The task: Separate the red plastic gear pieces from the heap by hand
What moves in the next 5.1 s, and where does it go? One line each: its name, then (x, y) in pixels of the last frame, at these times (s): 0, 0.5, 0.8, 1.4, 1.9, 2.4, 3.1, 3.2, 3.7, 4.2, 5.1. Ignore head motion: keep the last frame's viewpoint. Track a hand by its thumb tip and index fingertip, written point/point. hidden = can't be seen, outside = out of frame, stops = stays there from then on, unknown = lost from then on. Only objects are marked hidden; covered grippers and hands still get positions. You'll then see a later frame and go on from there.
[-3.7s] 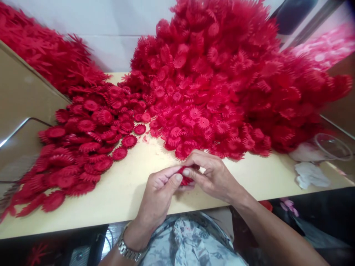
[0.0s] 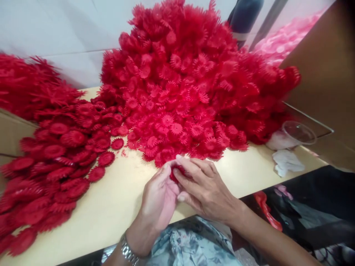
stack of red plastic gear pieces: (177, 174) (175, 178) (170, 183) (168, 186) (170, 188) (170, 188) (156, 179) (152, 177) (152, 171) (155, 169) (170, 179)
left hand: (173, 165)/(182, 162) (172, 171)/(177, 164) (176, 178)/(175, 172) (176, 182)/(176, 178) (177, 181)/(175, 193) (169, 178)/(178, 185) (156, 175)/(159, 176) (154, 172)/(157, 172) (155, 164)/(153, 166) (156, 169)/(156, 157) (172, 181)/(172, 179)
right hand: (178, 194)/(172, 173) (180, 192)/(174, 175) (191, 184)/(180, 174) (191, 184)/(180, 175) (184, 186)/(178, 183) (176, 184)/(171, 183) (184, 114)/(182, 118) (185, 92)/(182, 95) (166, 99)/(165, 105) (157, 157)/(161, 152) (174, 169)/(180, 184)

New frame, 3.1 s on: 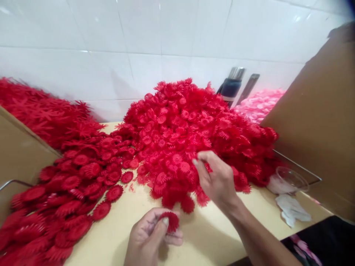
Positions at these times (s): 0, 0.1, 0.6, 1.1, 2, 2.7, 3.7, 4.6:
stack of red plastic gear pieces: (170, 221) (167, 218) (166, 211) (170, 209) (183, 222) (175, 227) (169, 225) (164, 222)
left hand: (171, 215)/(171, 217) (170, 212)/(170, 213) (169, 203)/(168, 205) (169, 209)/(170, 195) (186, 224)/(184, 221) (172, 223)/(170, 228) (173, 209)/(169, 228) (168, 224)/(169, 223)
right hand: (197, 159)/(195, 162) (197, 141)/(194, 142) (178, 141)/(177, 145) (173, 196)/(176, 191) (187, 210)/(193, 228) (196, 184)/(192, 193) (174, 215)/(177, 216) (200, 157)/(194, 153)

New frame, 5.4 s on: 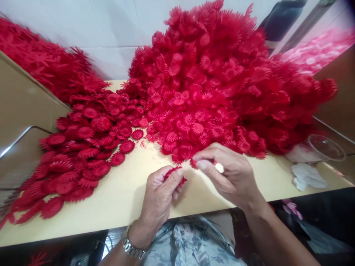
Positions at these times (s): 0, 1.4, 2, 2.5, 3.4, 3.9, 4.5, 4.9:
stack of red plastic gear pieces: (175, 177) (169, 166) (171, 166) (180, 168) (175, 163) (177, 167) (166, 166) (174, 171)
red plastic gear piece: hidden hidden hidden hidden hidden hidden (207, 151) (192, 163)
left hand: (183, 169)/(181, 183) (173, 158)/(176, 166) (172, 157)/(171, 168) (179, 160)/(184, 171) (176, 156)/(175, 165) (176, 160)/(177, 173) (164, 162)/(164, 169) (173, 164)/(176, 160)
right hand: (198, 162)/(194, 162) (208, 94)/(207, 100) (205, 90)/(198, 92) (180, 163)/(186, 175) (210, 108)/(202, 106) (180, 165)/(184, 173) (208, 151)/(208, 153) (193, 164)/(189, 167)

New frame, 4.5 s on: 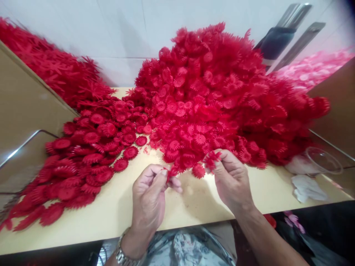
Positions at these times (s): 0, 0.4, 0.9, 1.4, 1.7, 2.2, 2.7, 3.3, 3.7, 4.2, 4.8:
stack of red plastic gear pieces: (172, 174) (179, 179) (179, 180) (181, 183) (196, 184) (190, 181) (196, 179) (203, 181) (200, 187) (201, 190) (197, 197)
red plastic gear piece: (211, 160) (196, 172) (196, 175) (199, 175) hidden hidden hidden hidden hidden hidden hidden
left hand: (170, 170)/(170, 177) (179, 172)/(181, 169) (190, 177)/(187, 179) (198, 183)/(195, 178) (191, 180)/(187, 186) (193, 172)/(190, 177) (196, 171)/(190, 179) (196, 177)/(195, 181) (196, 183)/(196, 183) (203, 189)/(197, 197) (198, 193)/(190, 202)
right hand: (212, 161)/(212, 163) (198, 173)/(193, 175) (198, 177)/(195, 178) (196, 179)/(204, 190) (203, 179)/(206, 191) (200, 181)/(195, 179) (241, 160)/(236, 165) (218, 175)/(209, 177) (204, 184)/(203, 192) (205, 181)/(212, 200) (200, 184)/(197, 189)

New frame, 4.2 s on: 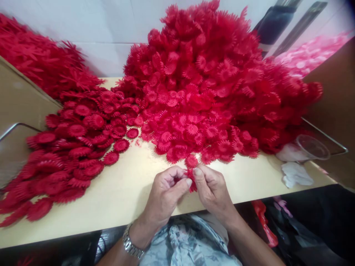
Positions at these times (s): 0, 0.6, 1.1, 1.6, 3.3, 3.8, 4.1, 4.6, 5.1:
stack of red plastic gear pieces: (191, 180) (187, 186) (181, 177) (185, 176) hidden hidden hidden hidden hidden
left hand: (193, 179)/(186, 187) (187, 183)/(180, 192) (177, 173)/(173, 179) (184, 177)/(181, 180) (170, 70)/(167, 73) (157, 85)/(164, 85) (142, 143)/(155, 146) (89, 206)/(92, 194) (88, 207)/(89, 194)
right hand: (195, 171)/(202, 189) (189, 174)/(187, 179) (205, 165)/(196, 168) (186, 174)/(187, 182) (188, 66)/(181, 62) (201, 86)/(192, 78) (174, 120)/(163, 117) (95, 130)/(96, 125) (100, 130)/(94, 119)

